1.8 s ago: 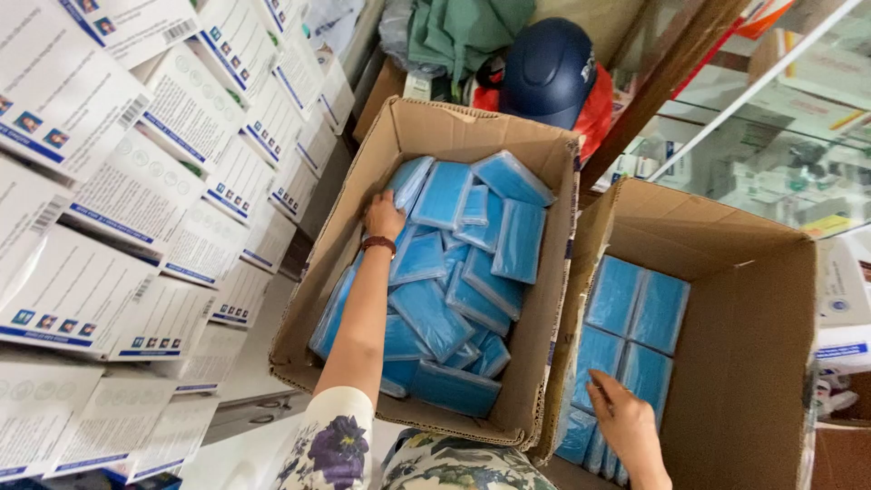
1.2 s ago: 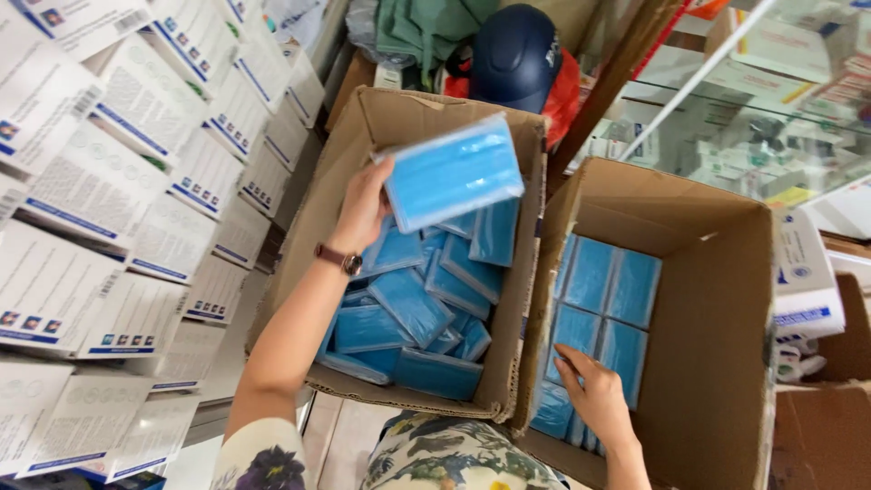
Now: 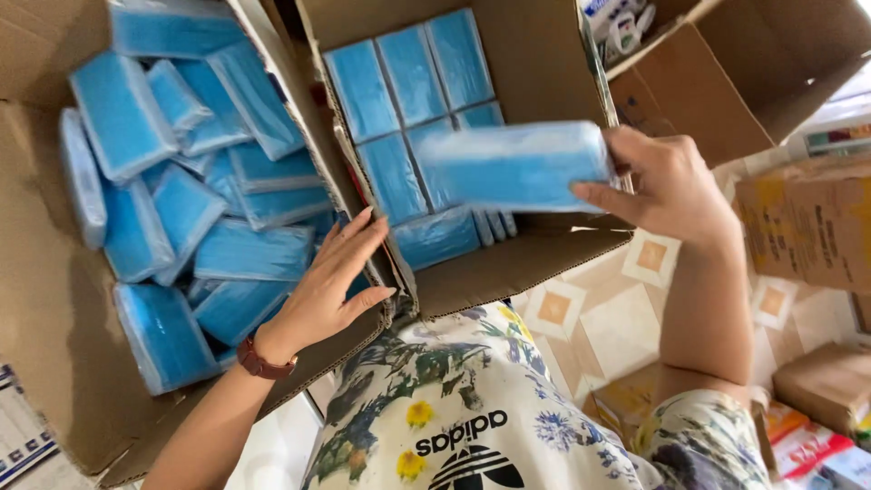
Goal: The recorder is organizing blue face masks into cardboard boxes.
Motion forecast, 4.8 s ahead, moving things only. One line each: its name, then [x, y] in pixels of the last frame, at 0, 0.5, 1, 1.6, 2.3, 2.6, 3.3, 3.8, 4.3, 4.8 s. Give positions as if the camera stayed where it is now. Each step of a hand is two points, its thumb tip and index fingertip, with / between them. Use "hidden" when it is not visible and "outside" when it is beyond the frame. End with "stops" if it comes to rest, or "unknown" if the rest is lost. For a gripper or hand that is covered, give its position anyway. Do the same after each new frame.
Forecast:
wrapped pack of blue face masks: [514, 166] [531, 178] [522, 195] [514, 207] stops
wrapped pack of blue face masks: [122, 116] [122, 116] [122, 116] [122, 116] [122, 116] [122, 116] [83, 134] [268, 199] [368, 219] hidden
left hand: [391, 293]/[384, 222] [404, 289]/[407, 244] [410, 286]/[412, 240] [408, 300]/[411, 253] [328, 254]/[329, 235] [194, 182]/[180, 165] [98, 163]/[74, 152] [158, 226]/[128, 204] [282, 240]/[248, 169] [454, 229]/[465, 213]
right hand: [575, 185]/[584, 169] [538, 184]/[542, 149] [518, 205]/[529, 182] [504, 184]/[515, 181] [387, 229]/[375, 213] [392, 226]/[384, 213] [391, 238]/[383, 223] [410, 206]/[389, 185] [457, 178]/[438, 155] [495, 221]/[450, 171]

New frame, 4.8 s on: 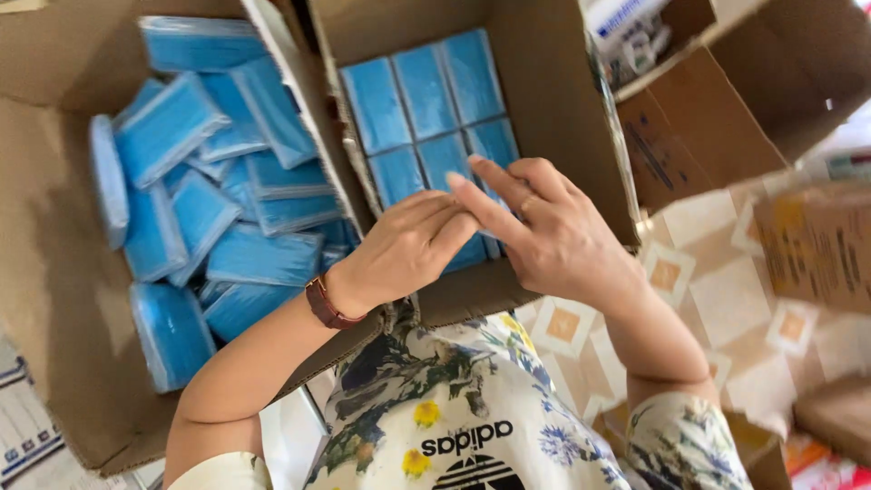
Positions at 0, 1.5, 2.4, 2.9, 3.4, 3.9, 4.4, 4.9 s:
wrapped pack of blue face masks: hidden [539, 192] [540, 213] [541, 221] [529, 225] stops
left hand: [465, 230]/[477, 214] [449, 191]/[450, 166] [450, 200]/[452, 173] [455, 198]/[455, 170] [454, 189]/[455, 166] [449, 189]/[450, 166] [447, 189]/[447, 168] [445, 192]/[444, 171]
right hand: [506, 222]/[463, 171] [546, 205]/[548, 160] [538, 194]/[543, 197] [529, 201]/[531, 205] [525, 214]/[533, 206] [518, 210]/[528, 209] [524, 206]/[530, 206] [526, 204]/[526, 210]

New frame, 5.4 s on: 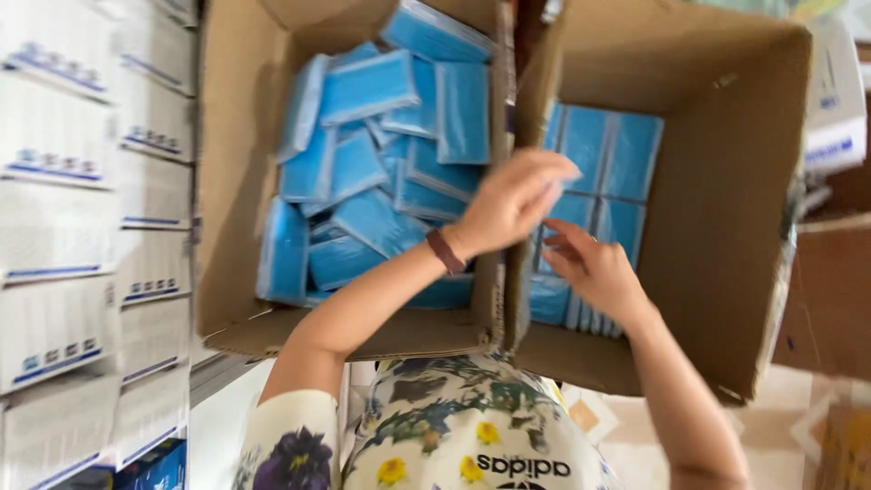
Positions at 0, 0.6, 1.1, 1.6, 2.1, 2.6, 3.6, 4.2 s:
wrapped pack of blue face masks: [302, 106] [320, 115] [410, 97] [634, 146] [708, 139] [547, 160] [551, 149] [551, 149]
wrapped pack of blue face masks: [437, 33] [437, 33] [437, 33] [437, 33] [437, 33] [437, 33] [437, 33] [465, 66]
left hand: [558, 186]/[570, 175] [310, 141]/[304, 130] [369, 133]/[379, 103] [568, 227]/[559, 176] [550, 196]/[560, 165] [541, 199]/[549, 174] [471, 123]/[474, 101] [428, 73]/[428, 51]
right hand: [550, 254]/[552, 222] [568, 248]/[565, 234] [554, 259]/[554, 242] [537, 277]/[608, 204] [635, 184]/[669, 161] [546, 191]/[558, 172] [526, 202]/[535, 169] [516, 273]/[507, 241]

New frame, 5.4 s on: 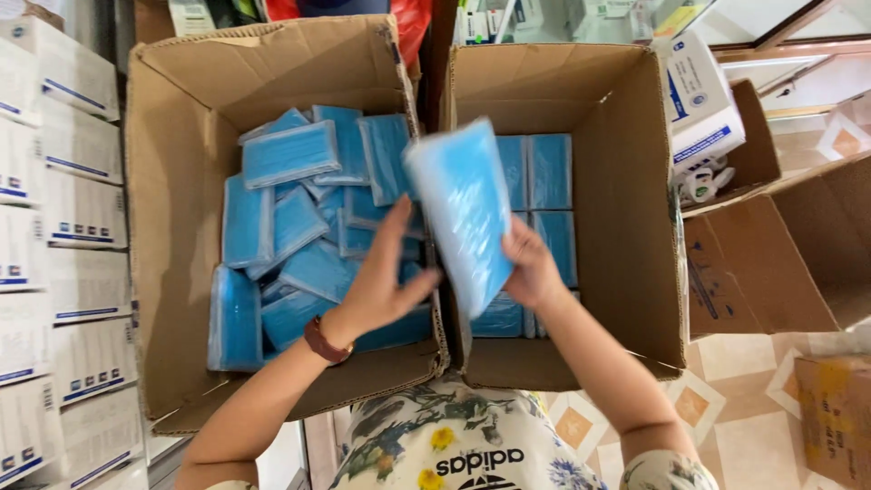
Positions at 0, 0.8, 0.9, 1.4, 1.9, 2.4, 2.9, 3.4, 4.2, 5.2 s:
wrapped pack of blue face masks: [460, 218] [510, 170] [511, 171] [505, 168] [513, 160] stops
wrapped pack of blue face masks: [291, 152] [291, 152] [291, 152] [291, 152] [291, 152] [294, 154] [276, 105] [442, 190] [588, 148] [564, 163]
left hand: [429, 264]/[397, 196] [457, 296]/[465, 263] [456, 300]/[464, 264] [454, 298]/[461, 263] [386, 200]/[377, 185] [314, 157]/[322, 171] [304, 150]/[293, 138] [402, 195]/[419, 190] [494, 265]/[494, 240] [488, 253]/[490, 239]
right hand: [500, 233]/[483, 214] [521, 183]/[528, 172] [517, 185]/[532, 173] [515, 184]/[527, 166] [475, 196]/[472, 180] [471, 256]/[464, 223] [468, 256]/[460, 219] [542, 207]/[494, 214] [603, 179]/[604, 178] [537, 213]/[543, 184]

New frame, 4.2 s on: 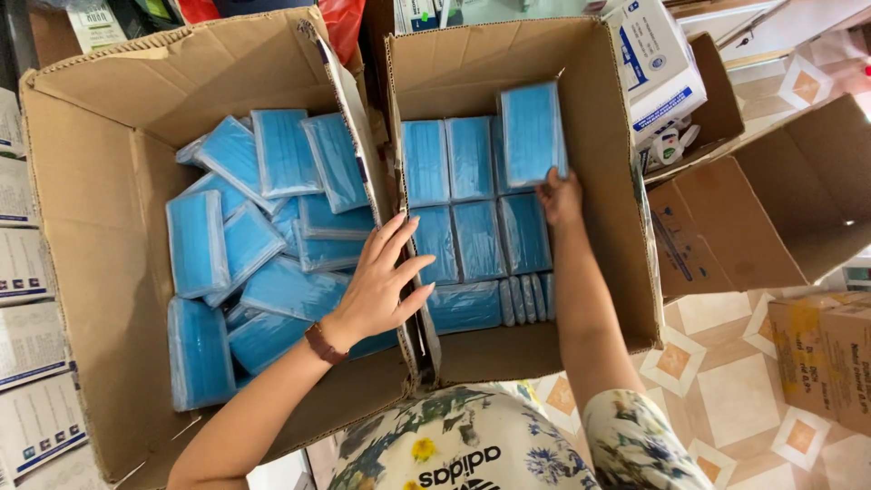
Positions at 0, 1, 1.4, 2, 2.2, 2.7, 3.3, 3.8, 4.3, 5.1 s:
wrapped pack of blue face masks: [532, 133] [513, 149] [501, 144] stops
wrapped pack of blue face masks: [286, 152] [286, 152] [286, 152] [282, 150] [282, 151] [226, 162] [365, 263] [481, 165] [445, 243] [430, 242]
left hand: [432, 288]/[430, 261] [424, 277]/[426, 260] [408, 267]/[407, 231] [272, 181]/[253, 183] [282, 178]/[267, 185] [155, 176]/[141, 164] [254, 280]/[245, 271] [407, 324]/[409, 274] [409, 318]/[409, 299] [408, 313]/[409, 297]
right hand: [552, 164]/[554, 161] [494, 203]/[496, 172] [471, 186]/[479, 153] [346, 292]/[330, 270] [348, 290]/[333, 276] [350, 290]/[336, 280] [412, 179]/[376, 195] [484, 156]/[475, 141] [457, 232]/[458, 230] [436, 235]/[454, 222]

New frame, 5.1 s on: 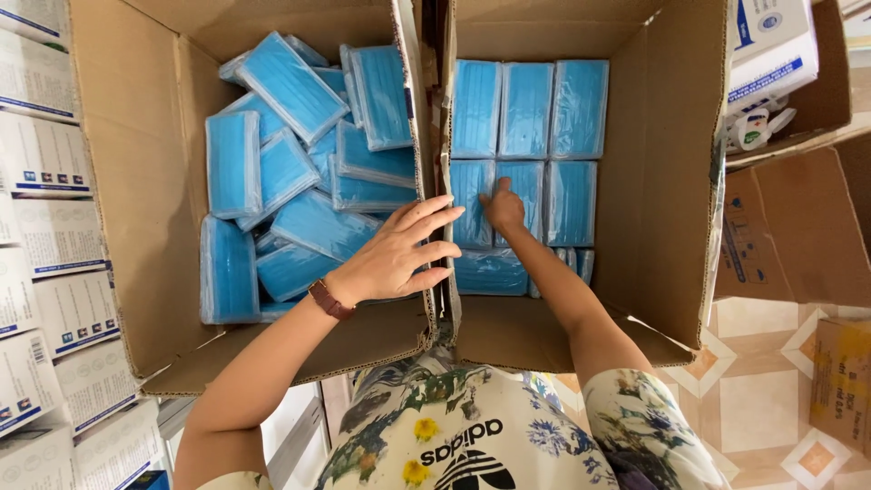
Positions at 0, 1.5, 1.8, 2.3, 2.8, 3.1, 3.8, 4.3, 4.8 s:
wrapped pack of blue face masks: [382, 97] [303, 79] [390, 219] [410, 209] [548, 152] [536, 205] [516, 203] [509, 206] [509, 206]
left hand: [451, 274]/[454, 258] [292, 153]/[279, 145] [289, 203]/[281, 199] [347, 224]/[333, 199] [435, 290]/[451, 238] [440, 286]/[455, 240] [430, 288]/[445, 243] [426, 291]/[443, 243] [335, 158]/[319, 143]
right hand: [479, 196]/[500, 186] [446, 196]/[437, 176] [445, 144]/[435, 154] [453, 199]/[433, 172] [569, 148]/[568, 128] [551, 199]/[556, 188] [530, 197]/[552, 189] [508, 225]/[516, 211] [474, 170]/[479, 152]

